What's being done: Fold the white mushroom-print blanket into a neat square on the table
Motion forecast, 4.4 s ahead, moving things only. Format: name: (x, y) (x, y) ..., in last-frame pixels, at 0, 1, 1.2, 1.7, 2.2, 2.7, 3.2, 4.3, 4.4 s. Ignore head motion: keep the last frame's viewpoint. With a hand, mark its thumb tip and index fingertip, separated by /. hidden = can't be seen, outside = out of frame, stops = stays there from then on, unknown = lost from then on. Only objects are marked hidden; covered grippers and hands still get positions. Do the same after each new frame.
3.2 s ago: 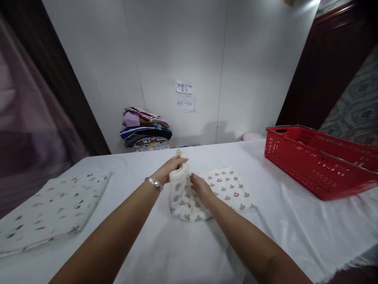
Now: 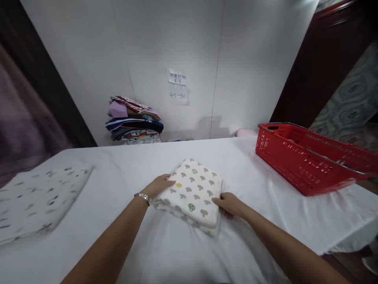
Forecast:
left hand: (176, 179)/(174, 175) (152, 202)/(157, 195) (154, 203)/(157, 194) (153, 205)/(158, 186) (197, 211)/(196, 193) (203, 206)/(203, 190) (204, 209)/(203, 190) (185, 195)/(179, 181) (185, 195)/(179, 182)
right hand: (213, 199)/(219, 207) (213, 200)/(220, 207) (213, 200)/(220, 206) (216, 190)/(224, 198) (189, 157)/(191, 164) (177, 160)/(177, 165) (178, 163)/(178, 163) (180, 178)/(179, 167) (181, 179)/(180, 168)

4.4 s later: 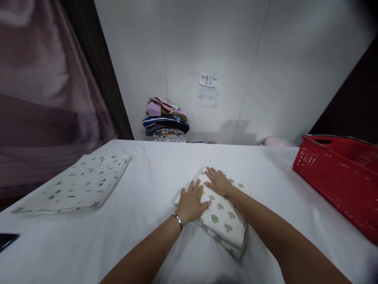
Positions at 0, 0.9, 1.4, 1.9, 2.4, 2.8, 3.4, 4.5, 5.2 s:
white mushroom-print blanket: (217, 208) (204, 193) stops
left hand: (210, 203)/(204, 186) (189, 168)/(187, 164) (192, 218)/(192, 208) (192, 218)/(195, 215) (193, 219)/(196, 220) (193, 221)/(196, 222) (196, 220)/(197, 219) (195, 220)/(196, 220) (196, 223)/(197, 218)
right hand: (206, 184)/(205, 172) (223, 192)/(224, 187) (237, 200)/(235, 193) (234, 211)/(229, 203) (233, 212)/(227, 206) (233, 211)/(226, 207) (232, 214)/(226, 208) (232, 215)/(224, 207) (235, 211)/(228, 204)

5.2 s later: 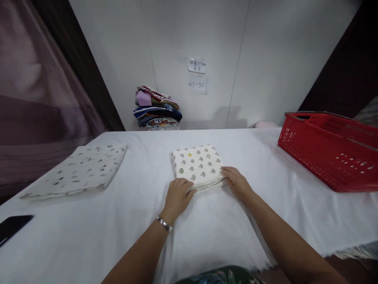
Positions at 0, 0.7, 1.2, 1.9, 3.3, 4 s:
left hand: (193, 190)/(194, 186) (217, 183)/(216, 176) (215, 170)/(214, 174) (217, 170)/(216, 174) (214, 172)/(214, 173) (214, 172)/(214, 173)
right hand: (226, 177)/(220, 173) (229, 178)/(221, 171) (228, 173)/(226, 172) (222, 170)/(220, 169) (217, 172)/(220, 174) (218, 169)/(219, 168)

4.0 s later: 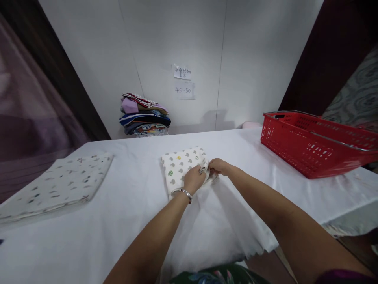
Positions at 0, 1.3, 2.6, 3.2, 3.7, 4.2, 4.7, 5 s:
left hand: (203, 173)/(203, 173) (207, 169)/(207, 173) (207, 176)/(213, 170) (185, 191)/(187, 190) (173, 196)/(178, 193) (183, 176)/(179, 168) (181, 166)/(175, 159) (178, 163)/(172, 157)
right hand: (207, 170)/(207, 168) (213, 170)/(213, 164) (215, 168)/(214, 164) (214, 173)/(213, 166) (214, 174)/(211, 167) (192, 171)/(191, 162) (190, 160)/(191, 153) (192, 160)/(193, 153)

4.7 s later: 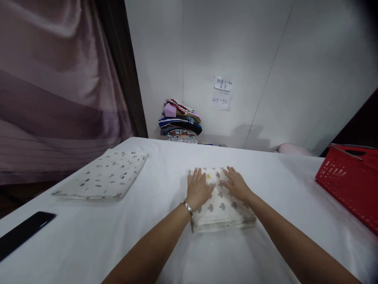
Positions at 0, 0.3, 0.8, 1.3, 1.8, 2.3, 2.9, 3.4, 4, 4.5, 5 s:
white mushroom-print blanket: (220, 199) (220, 199) (219, 199) (211, 186) (211, 190) (211, 195) (212, 204) stops
left hand: (212, 187)/(205, 177) (208, 182)/(202, 172) (201, 177)/(193, 171) (199, 170)/(197, 166) (190, 181)/(186, 177) (178, 183)/(174, 180) (183, 191)/(180, 185) (187, 182)/(182, 187) (184, 186)/(181, 190) (188, 183)/(181, 185) (186, 182)/(181, 187)
right hand: (222, 183)/(223, 173) (222, 181)/(224, 171) (232, 182)/(239, 175) (234, 176)/(235, 170) (233, 182)/(234, 182) (235, 185)/(234, 185) (239, 207)/(242, 200) (242, 201)/(240, 199) stops

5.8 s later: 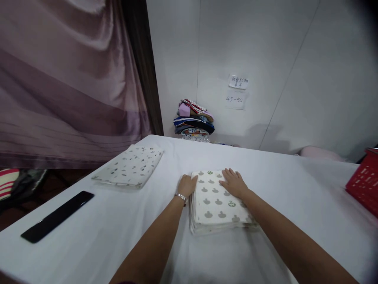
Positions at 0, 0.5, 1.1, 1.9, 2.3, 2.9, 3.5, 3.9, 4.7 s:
left hand: (197, 176)/(192, 180) (197, 176)/(193, 181) (190, 181)/(190, 184) (191, 197)/(191, 200) (191, 197)/(192, 200) (191, 197)/(192, 200) (193, 199)/(193, 202) (193, 192)/(193, 201) (195, 194)/(193, 200)
right hand: (221, 181)/(223, 171) (208, 187)/(209, 176) (203, 199)/(201, 192) (198, 199)/(198, 198) (196, 199)/(198, 197) (199, 200)/(198, 197) (199, 201)/(197, 196) (196, 203)/(192, 201) (197, 185)/(195, 189)

